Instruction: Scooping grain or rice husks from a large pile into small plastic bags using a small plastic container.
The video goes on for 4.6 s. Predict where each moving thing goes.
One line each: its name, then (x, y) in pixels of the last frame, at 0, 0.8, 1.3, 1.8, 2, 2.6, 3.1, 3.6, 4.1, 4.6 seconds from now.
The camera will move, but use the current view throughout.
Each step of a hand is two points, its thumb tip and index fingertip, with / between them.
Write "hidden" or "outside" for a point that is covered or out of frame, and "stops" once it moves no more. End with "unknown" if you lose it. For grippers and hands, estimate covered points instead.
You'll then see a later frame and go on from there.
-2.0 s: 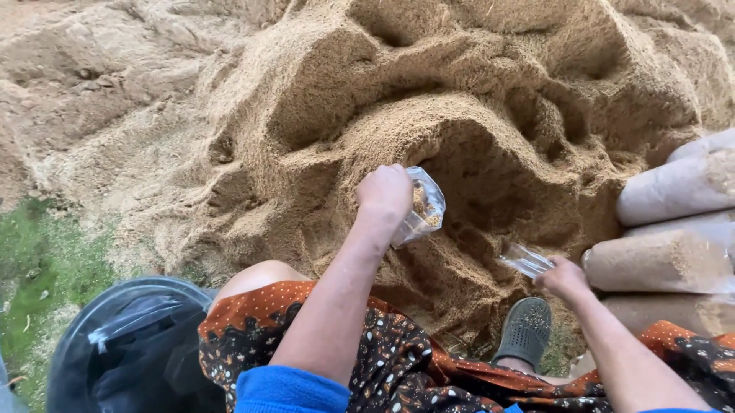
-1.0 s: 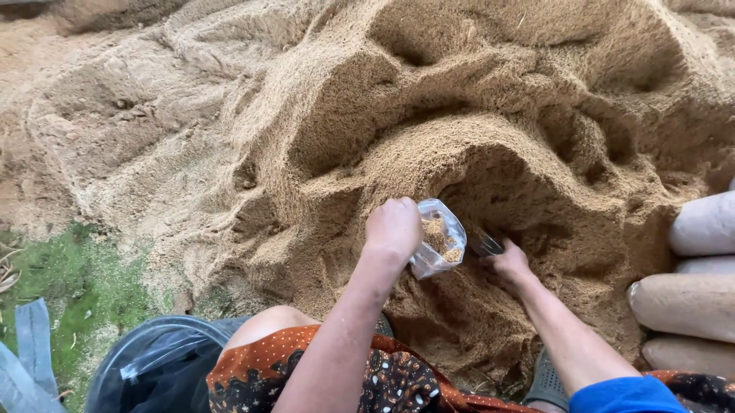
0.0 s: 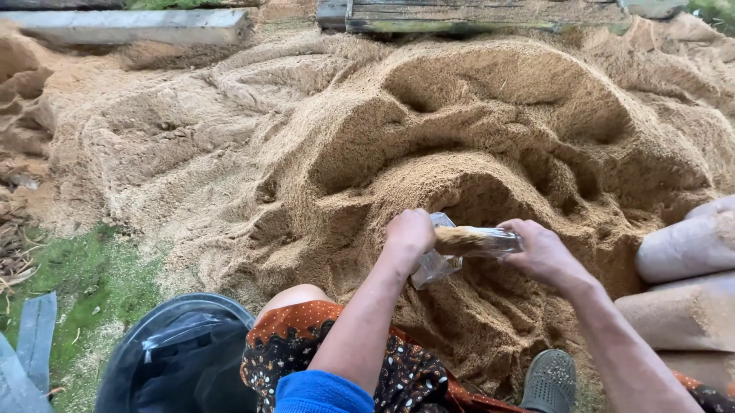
small clear plastic scoop: (482, 241) (488, 241) (525, 362) (487, 313) (469, 285) (475, 256) (494, 234) (461, 237) (504, 236) (464, 253)
left hand: (432, 231)/(419, 230) (425, 232)/(416, 233) (410, 229)/(410, 231) (409, 232)/(406, 237) (411, 232)/(407, 236) (418, 234)/(414, 238) (419, 240)/(420, 241) (429, 238)/(418, 236) (425, 239)/(415, 239) (419, 250)/(408, 248)
right hand: (502, 266)/(500, 235) (514, 260)/(515, 235) (554, 387)/(558, 381) (488, 335)/(493, 325) (474, 307)/(481, 294) (470, 287)/(480, 269) (525, 260)/(515, 234) (493, 248)/(479, 230) (500, 252)/(520, 240) (459, 262)/(457, 252)

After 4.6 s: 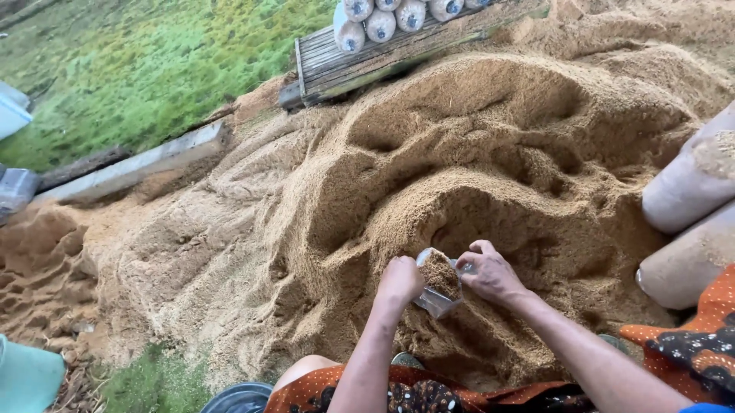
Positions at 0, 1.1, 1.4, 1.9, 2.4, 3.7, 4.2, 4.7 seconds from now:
small clear plastic bag: (438, 282) (456, 285) (456, 292) (449, 293) (444, 293) (440, 287) stops
small clear plastic scoop: (464, 266) (476, 258) (477, 265) (477, 281) (478, 298) (476, 315) stops
left hand: (418, 278)/(410, 279) (425, 283)/(423, 282) (417, 248)/(415, 247) (418, 285)/(416, 274) (421, 291)/(408, 254) (437, 281)/(402, 249) (428, 289)/(405, 253) (453, 295)/(434, 286)
right hand: (462, 277)/(458, 268) (480, 260)/(483, 259) (479, 228)/(483, 229) (462, 267)/(472, 278) (465, 274)/(470, 282) (465, 290)/(468, 299) (462, 294)/(465, 304) (459, 287)/(464, 296)

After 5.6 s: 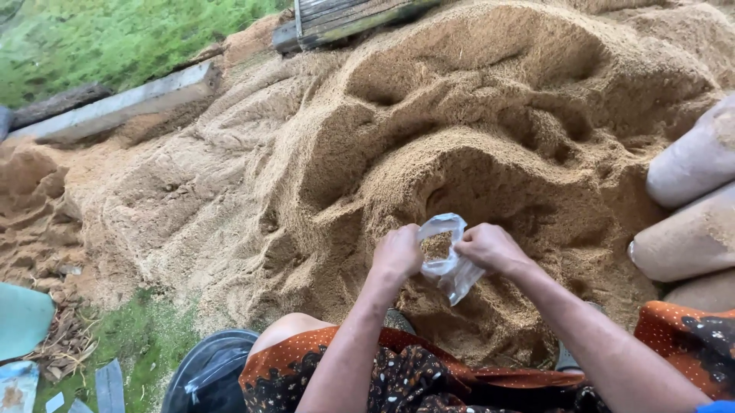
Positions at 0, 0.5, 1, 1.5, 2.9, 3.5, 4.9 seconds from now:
small clear plastic bag: (440, 245) (433, 242) (436, 240) (434, 244) (452, 232) (448, 242) (457, 238)
small clear plastic scoop: (462, 279) (479, 263) (512, 240) (510, 261) (497, 203) (500, 229) (484, 288)
left hand: (415, 249)/(419, 242) (424, 258)/(407, 223) (424, 229)/(419, 230) (412, 232)/(405, 236) (448, 207)/(443, 217) (455, 203)/(450, 211) (436, 220)/(439, 222)
right hand: (452, 252)/(456, 258) (476, 236)/(483, 245) (510, 234)/(525, 220) (509, 281)/(523, 267) (506, 236)/(508, 204) (539, 251)/(515, 225) (492, 280)/(469, 240)

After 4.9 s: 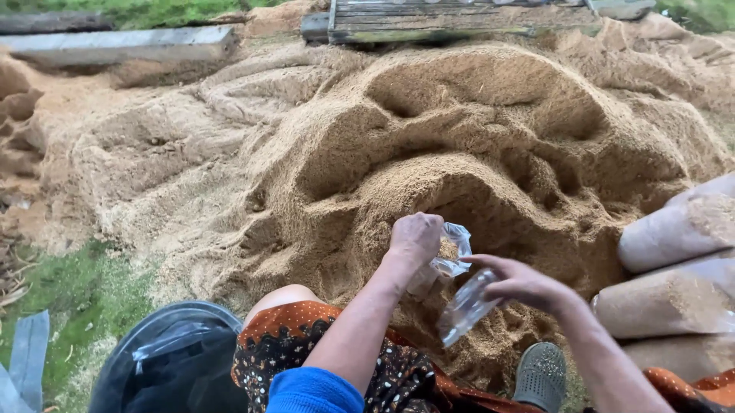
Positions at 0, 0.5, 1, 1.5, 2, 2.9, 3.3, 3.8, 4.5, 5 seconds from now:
small clear plastic bag: (447, 255) (429, 268) (435, 269) (432, 268) (434, 268) (441, 261) (445, 268) (449, 273) (456, 262) (459, 266)
small clear plastic scoop: (469, 306) (459, 282) (472, 263) (475, 274) (463, 300) (508, 262) (517, 265) (493, 265) (473, 232) (524, 236)
left hand: (431, 234)/(433, 236) (410, 246)/(401, 242) (412, 254)/(404, 253) (411, 239)/(416, 245) (409, 240)/(418, 243) (413, 240)/(415, 233) (416, 243)/(422, 242) (429, 255)/(428, 261) (439, 235)/(434, 243) (450, 225)/(444, 241)
right hand: (479, 299)/(461, 259) (469, 293)/(452, 271) (485, 274)/(470, 252) (475, 276)/(470, 260) (485, 308)/(458, 285) (522, 269)/(510, 247) (514, 280)/(528, 260) (492, 280)/(502, 270) (477, 255)/(483, 237) (556, 267)/(543, 227)

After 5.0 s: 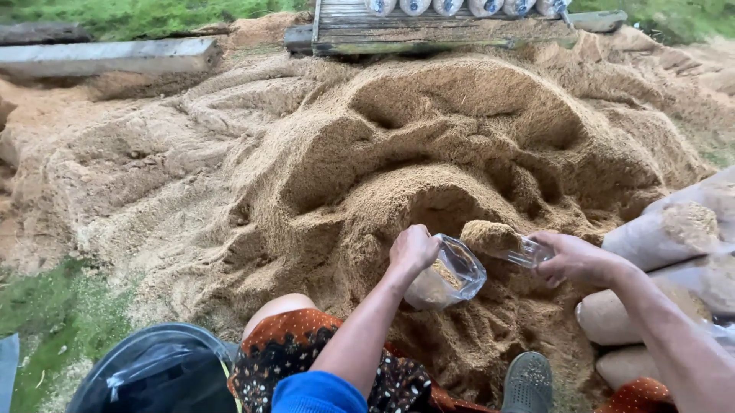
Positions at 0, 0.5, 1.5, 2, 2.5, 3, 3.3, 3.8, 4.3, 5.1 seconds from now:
small clear plastic scoop: (509, 244) (466, 268) (545, 265) (504, 258) (460, 243) (471, 226) (497, 228) (473, 255) (462, 255) (538, 225)
left hand: (435, 235)/(430, 251) (437, 236)/(430, 248) (426, 241)/(425, 248) (429, 245)/(430, 250) (434, 253)/(431, 253) (438, 245)/(433, 249) (438, 239)/(437, 247) (443, 234)/(443, 241) (436, 243)/(439, 246) (434, 235)/(432, 244)
right hand: (540, 275)/(527, 235) (488, 281)/(489, 263) (564, 276)/(570, 272) (509, 268)/(515, 255) (467, 253)/(472, 244) (478, 254)/(486, 232) (515, 254)/(512, 226) (502, 274)/(495, 247) (498, 270)/(482, 258) (560, 250)/(559, 232)

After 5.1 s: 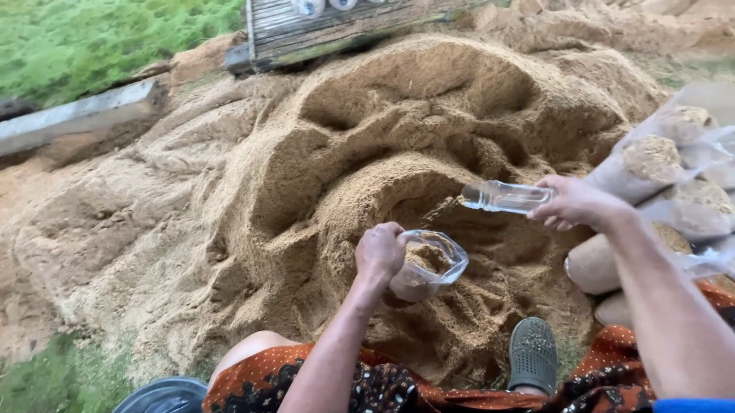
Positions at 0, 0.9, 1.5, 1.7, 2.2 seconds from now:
small clear plastic scoop: (508, 197) (508, 239) (472, 230) (470, 223) (494, 216)
left hand: (407, 232)/(407, 241) (410, 243)/(410, 246) (418, 246)/(417, 249) (424, 247)/(418, 249) (425, 224)/(423, 240)
right hand: (533, 218)/(530, 199) (516, 253)/(520, 237) (475, 248)/(483, 230) (473, 246)/(483, 225) (517, 238)/(504, 212)

